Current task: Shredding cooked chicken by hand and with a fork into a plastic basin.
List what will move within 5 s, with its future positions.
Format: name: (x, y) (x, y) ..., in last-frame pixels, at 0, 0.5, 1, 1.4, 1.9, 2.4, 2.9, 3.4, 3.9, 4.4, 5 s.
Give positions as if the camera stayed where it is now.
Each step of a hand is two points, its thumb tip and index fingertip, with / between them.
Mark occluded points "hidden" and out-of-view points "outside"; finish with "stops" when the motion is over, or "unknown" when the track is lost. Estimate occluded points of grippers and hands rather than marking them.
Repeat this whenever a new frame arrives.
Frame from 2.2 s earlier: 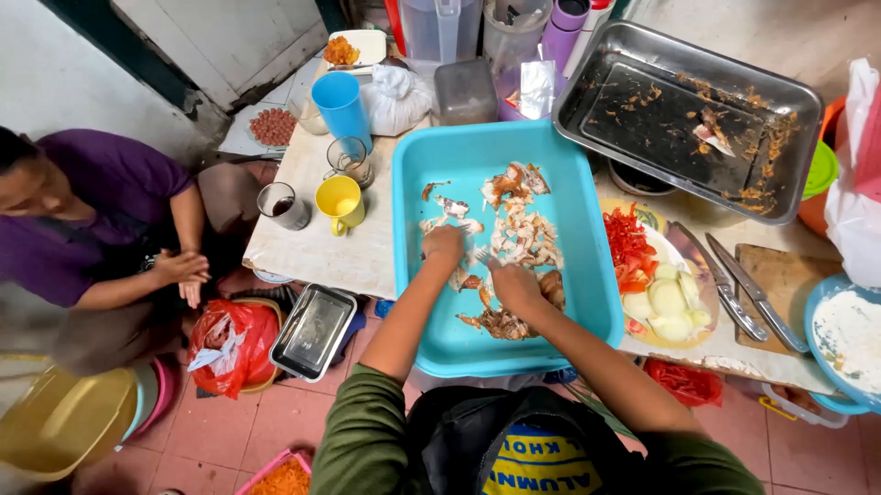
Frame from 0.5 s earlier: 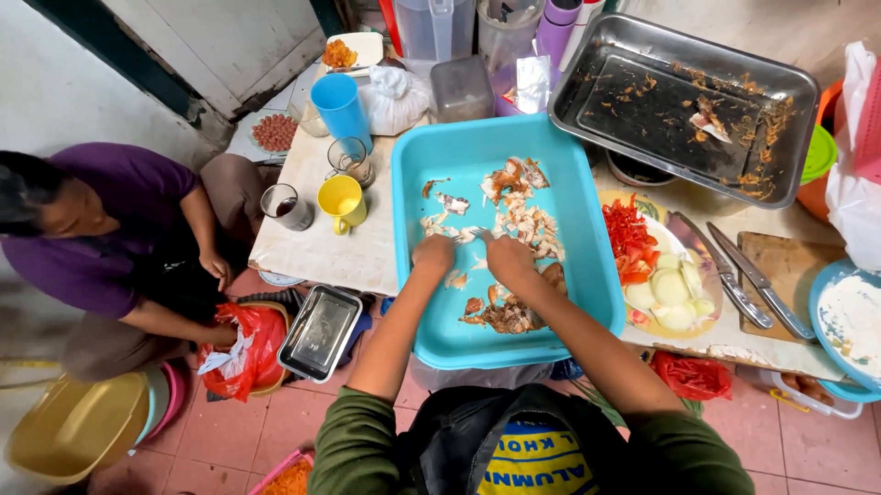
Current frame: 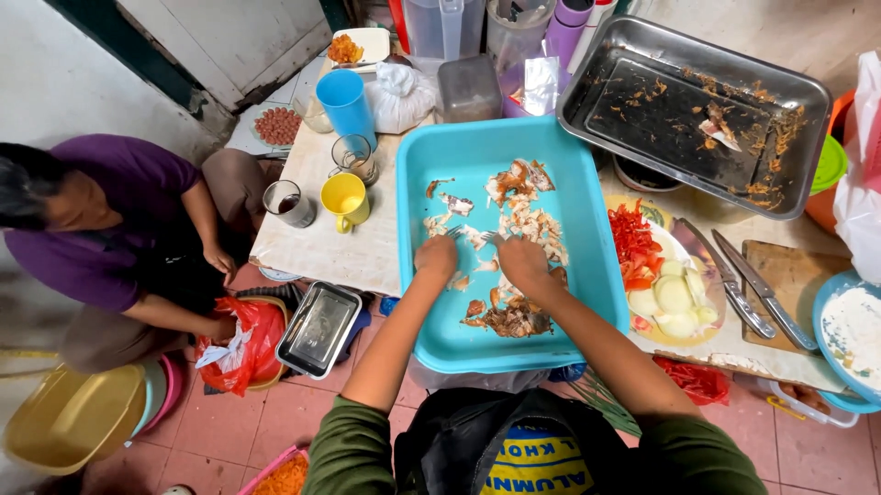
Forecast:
metal fork: (450, 237) (450, 234) (453, 237) (452, 237) (476, 241) (443, 228) (443, 226) (450, 210) (457, 222) stops
metal fork: (494, 241) (495, 250) (478, 245) (480, 247) (496, 240) (510, 240) (503, 235) (472, 214) (485, 239) (496, 237) (488, 230)
small bony chicken piece: (457, 205) (457, 205) (457, 205) (457, 205) (457, 205) (457, 205) (457, 205) (459, 208) (467, 224) stops
left hand: (441, 248)/(441, 252) (441, 243)/(439, 247) (442, 244)/(439, 241) (440, 244)/(437, 243) (465, 252)/(465, 256) (433, 242)/(434, 248) (432, 237)/(433, 242) (440, 223)/(440, 225) (447, 230)/(446, 230) stops
right hand: (509, 251)/(504, 249) (506, 257)/(509, 264) (496, 252)/(483, 244) (496, 254)/(488, 248) (507, 255)/(494, 238) (523, 251)/(514, 242) (519, 248)/(517, 249) (491, 223)/(478, 217) (502, 254)/(492, 244) (515, 250)/(512, 247) (515, 245)/(503, 235)

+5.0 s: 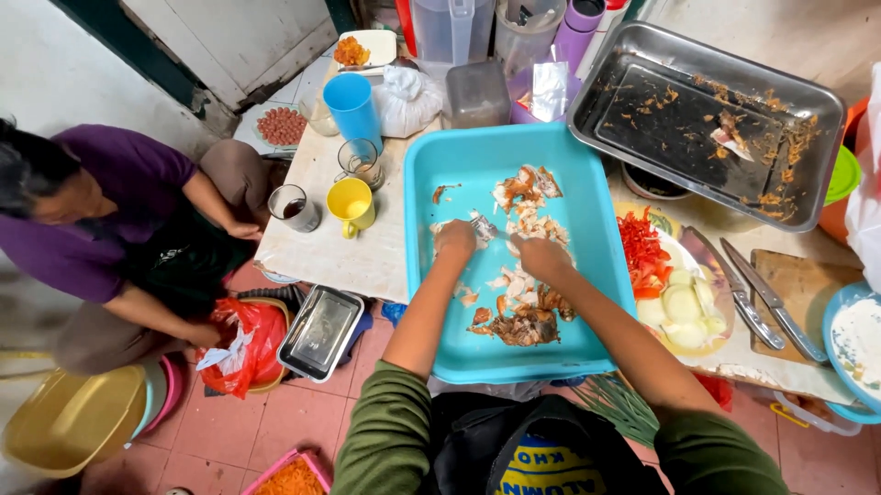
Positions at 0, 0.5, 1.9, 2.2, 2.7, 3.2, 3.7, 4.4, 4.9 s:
metal fork: (472, 221) (471, 226) (473, 231) (473, 238) (469, 228) (470, 213) (469, 227) (480, 252) (480, 247)
metal fork: (502, 237) (504, 236) (512, 241) (508, 214) (494, 211) (506, 222) (517, 241) (510, 266) (510, 256)
small bony chicken piece: (483, 230) (482, 230) (485, 235) (483, 241) (487, 242) (487, 242) (496, 244) stops
left hand: (461, 239)/(461, 239) (460, 241)/(458, 242) (459, 240)/(457, 241) (455, 241)/(452, 243) (458, 236)/(459, 240) (454, 227)/(454, 230) (456, 246)/(454, 247) (466, 256)/(462, 258) (469, 259)/(467, 262)
right hand: (530, 252)/(517, 241) (530, 250)/(524, 245) (527, 254)/(523, 252) (517, 230)/(510, 224) (514, 233)/(503, 212) (535, 243)/(515, 224) (537, 262)/(536, 259) (526, 279)/(523, 272) (527, 270)/(522, 262)

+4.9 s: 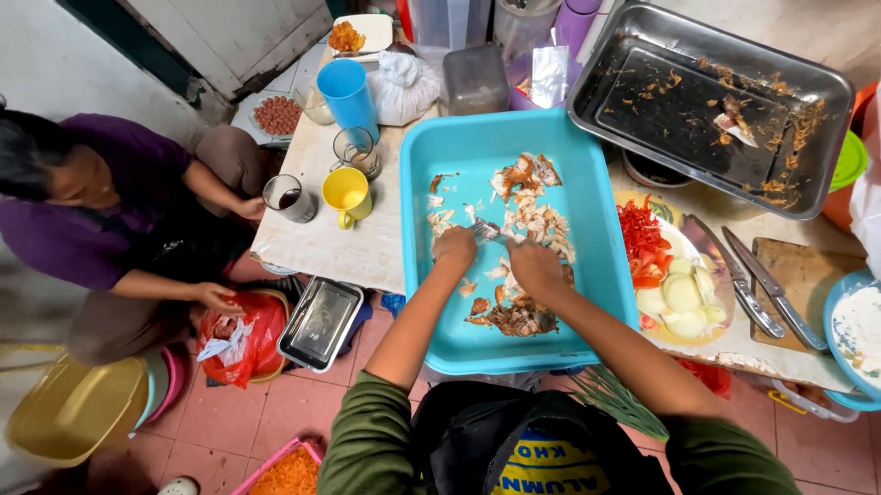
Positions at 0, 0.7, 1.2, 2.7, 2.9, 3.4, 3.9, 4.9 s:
metal fork: (472, 231) (474, 233) (449, 207) (468, 241) (481, 262) (453, 268) (434, 242) (477, 235)
metal fork: (501, 239) (509, 248) (539, 230) (499, 219) (479, 268) (445, 279) (430, 267) (472, 244)
small bony chicken piece: (485, 230) (491, 232) (481, 207) (481, 207) (481, 207) (481, 207) (491, 175) (724, 92)
left hand: (461, 243)/(459, 245) (463, 244)/(460, 246) (439, 232)/(439, 227) (464, 262)/(465, 261) (480, 269)/(494, 264) (446, 279)/(461, 275) (430, 263)/(448, 262) (475, 243)/(485, 251)
right hand: (518, 253)/(513, 244) (524, 259)/(522, 258) (562, 250)/(552, 237) (521, 241)/(509, 227) (487, 277)/(483, 261) (492, 208)/(489, 209) (486, 189)/(483, 186) (548, 178)/(546, 177)

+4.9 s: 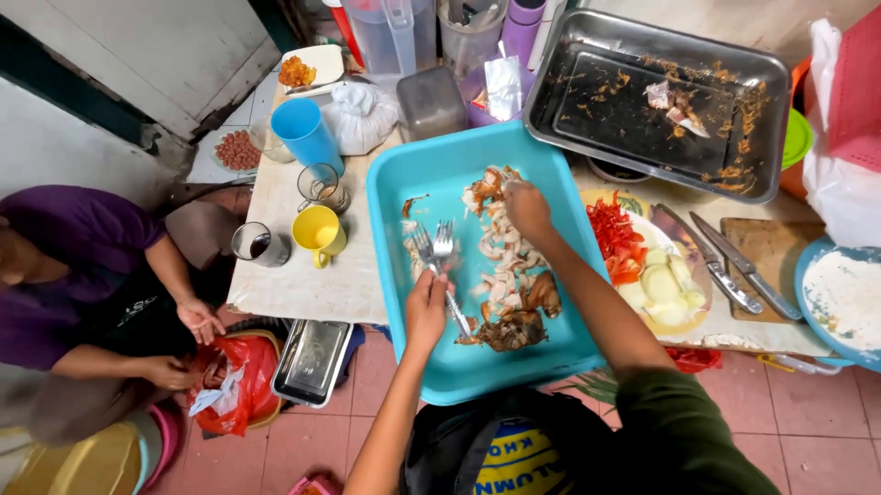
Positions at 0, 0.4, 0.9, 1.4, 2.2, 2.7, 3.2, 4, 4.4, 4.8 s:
metal fork: (443, 267) (413, 291) (440, 284) (445, 294) (448, 280) (454, 236) (450, 211) hidden hidden hidden
metal fork: (439, 276) (412, 301) (437, 299) (452, 293) (445, 292) (508, 226) (502, 209) (483, 233) (475, 232) (468, 230)
long chicken bone: hidden hidden (490, 230) (489, 224) (619, 86) stops
chicken chunk with browned skin: (489, 190) (483, 193) (479, 216) (487, 214) (494, 200) (494, 200) (483, 200) (453, 214) stops
left hand: (442, 276)/(453, 282) (419, 299)/(433, 306) (441, 299)/(454, 292) (449, 302)/(463, 299) (450, 293)/(457, 281) (451, 259)/(449, 243) (447, 225)/(439, 219) (434, 226)/(429, 225) (441, 220)/(437, 222) (447, 221)/(445, 223)
right hand: (508, 195)/(505, 194) (503, 199)/(514, 193) (499, 233)/(494, 230) (492, 224)/(495, 227) (621, 128)/(637, 103) (522, 256)/(512, 241) (513, 226)/(514, 217) (503, 251)/(490, 239) (476, 220)/(475, 215) (481, 248)/(474, 229)

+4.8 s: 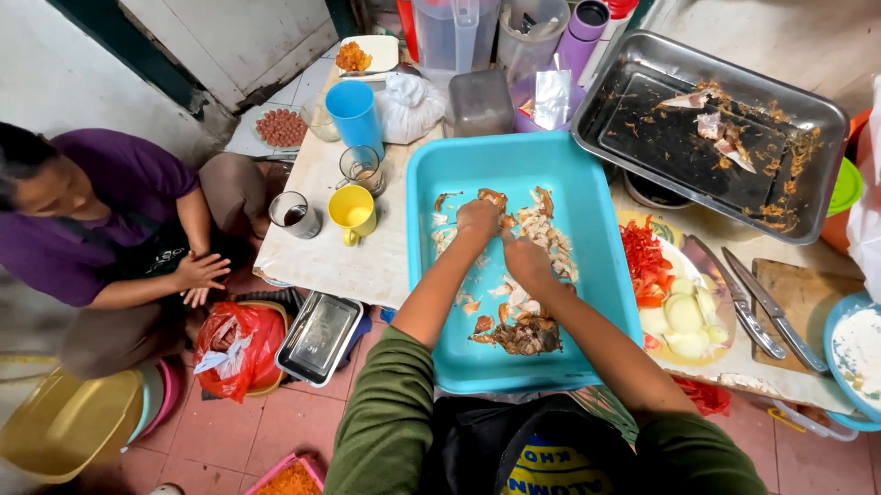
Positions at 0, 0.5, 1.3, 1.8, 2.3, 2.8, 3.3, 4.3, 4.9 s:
metal fork: hidden hidden hidden hidden hidden (485, 212) hidden hidden (501, 230)
metal fork: (504, 228) (508, 226) (516, 221) (523, 223) (529, 228) (528, 209) hidden hidden (526, 237)
chicken chunk with browned skin: (493, 205) (492, 207) (489, 204) (486, 202) (483, 199) (482, 198) (488, 224) stops
left hand: (485, 216)/(483, 218) (482, 216)/(479, 220) (482, 216)/(479, 223) (478, 219)/(477, 225) (479, 216)/(478, 221) (472, 222)/(471, 227) (485, 268)/(481, 268) (466, 284)/(466, 286) (492, 244)/(490, 247)
right hand: (515, 248)/(510, 228) (529, 228)/(525, 221) (528, 230)/(520, 221) (535, 229)/(535, 233) (543, 237)/(538, 237) (540, 219)/(537, 220) (540, 281)/(518, 263) (548, 278)/(529, 268) (544, 246)/(532, 237)

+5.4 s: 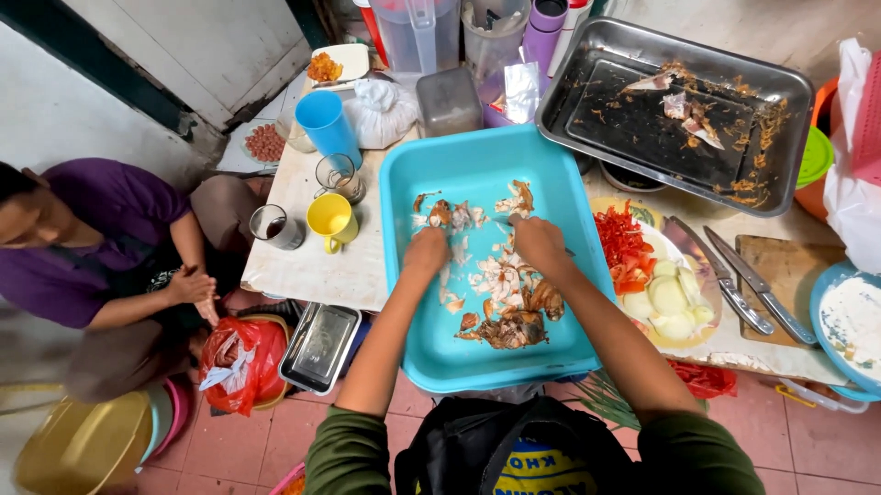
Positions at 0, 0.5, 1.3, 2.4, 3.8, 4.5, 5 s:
metal fork: (439, 227) (432, 209) hidden hidden (453, 235) (447, 239) (445, 238)
metal fork: (507, 220) (492, 200) (489, 195) (480, 263) (510, 251) (489, 247) (479, 248)
chicken chunk with browned skin: (447, 214) (453, 210) (474, 202) (474, 214) (461, 245) (455, 236) (447, 234)
left hand: (435, 244)/(435, 246) (427, 228)/(426, 221) (435, 228)/(435, 231) (442, 232)/(442, 236) (444, 246)/(439, 245) (441, 253)/(437, 253) (440, 256)/(437, 257)
right hand: (523, 232)/(512, 222) (509, 218)/(497, 203) (497, 210)/(493, 198) (493, 272)/(490, 264) (527, 261)/(529, 269) (502, 263)/(500, 252) (488, 253)/(488, 252)

